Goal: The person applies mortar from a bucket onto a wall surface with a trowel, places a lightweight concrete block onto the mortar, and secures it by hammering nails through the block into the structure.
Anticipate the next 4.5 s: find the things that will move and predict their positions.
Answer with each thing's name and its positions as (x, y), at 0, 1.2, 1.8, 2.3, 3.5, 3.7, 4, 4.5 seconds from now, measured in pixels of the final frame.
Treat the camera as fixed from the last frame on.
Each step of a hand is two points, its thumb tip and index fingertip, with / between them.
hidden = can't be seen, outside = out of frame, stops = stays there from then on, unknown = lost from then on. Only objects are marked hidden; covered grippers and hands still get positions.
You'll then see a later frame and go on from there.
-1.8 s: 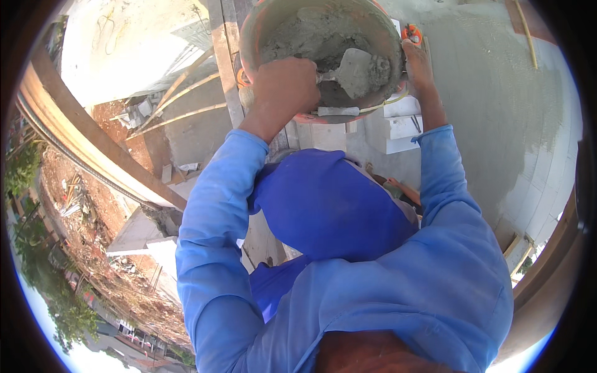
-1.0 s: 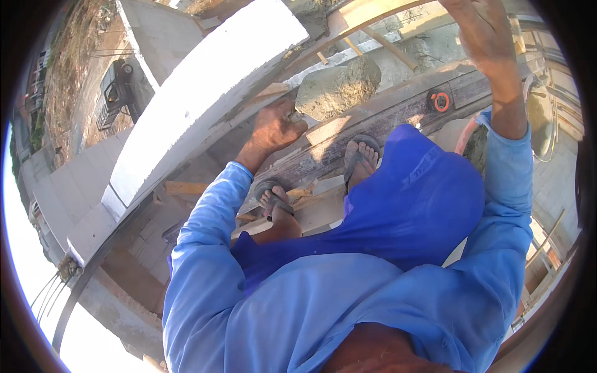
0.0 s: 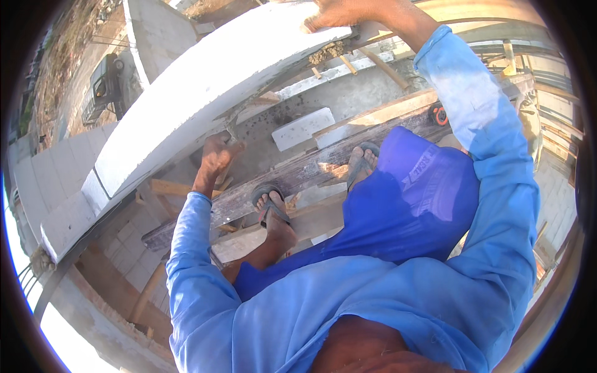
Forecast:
steel trowel with wooden handle: (233, 123) (300, 80) (254, 119) (262, 97) (234, 109) (182, 158) (216, 132) (301, 64)
left hand: (249, 143)/(245, 142) (312, 107)/(303, 114) (262, 141)/(254, 142) (271, 121)/(263, 120) (236, 136)/(225, 141) (194, 180)/(185, 183) (219, 160)/(205, 157) (285, 100)/(257, 98)
right hand: (313, 25)/(280, 2) (312, 21)/outside (311, 20)/outside (312, 23)/outside (320, 19)/outside outside outside (551, 158)/(545, 150)

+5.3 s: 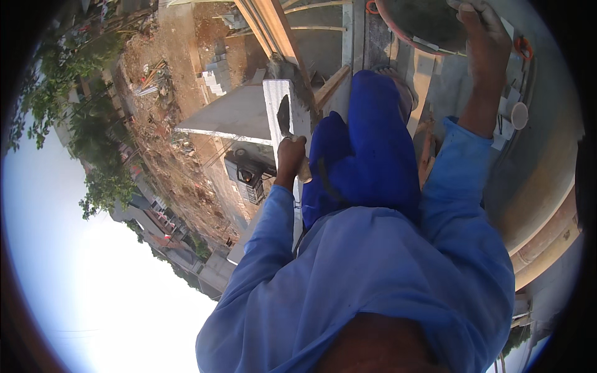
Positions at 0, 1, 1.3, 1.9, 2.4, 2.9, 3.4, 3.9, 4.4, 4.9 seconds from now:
steel trowel with wooden handle: (285, 121) outside (418, 4) (416, 3) (407, 14) outside (421, 39) (434, 42) (388, 61) (257, 122)
left hand: (303, 138)/(298, 144) outside outside (395, 3)/(391, 5) (389, 16)/(387, 13) outside (398, 37)/(391, 35) (402, 51)/(402, 49) (363, 87)/(364, 70) (268, 147)/(266, 145)

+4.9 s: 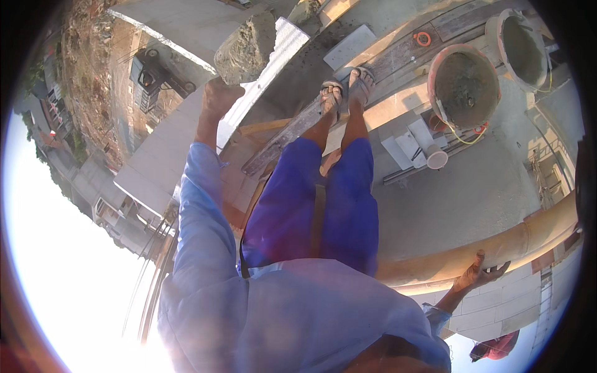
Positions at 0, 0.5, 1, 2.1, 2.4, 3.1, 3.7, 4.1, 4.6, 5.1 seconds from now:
steel trowel with wooden handle: (241, 56) (229, 52) (252, 39) (258, 43) (243, 49) (264, 38) (268, 37) (251, 48) (260, 44) (260, 36)
left hand: (239, 91)/(234, 85) (221, 79)/(220, 74) (239, 61)/(240, 51) (239, 48)/(239, 44) (226, 50)/(226, 46) (246, 43)/(248, 40) (251, 41)/(254, 37) (233, 51)/(234, 50) (245, 50)/(246, 49) (244, 40)/(248, 38)
right hand: (483, 252)/(507, 260) (499, 254)/(517, 260) (505, 265)/(521, 271) unknown

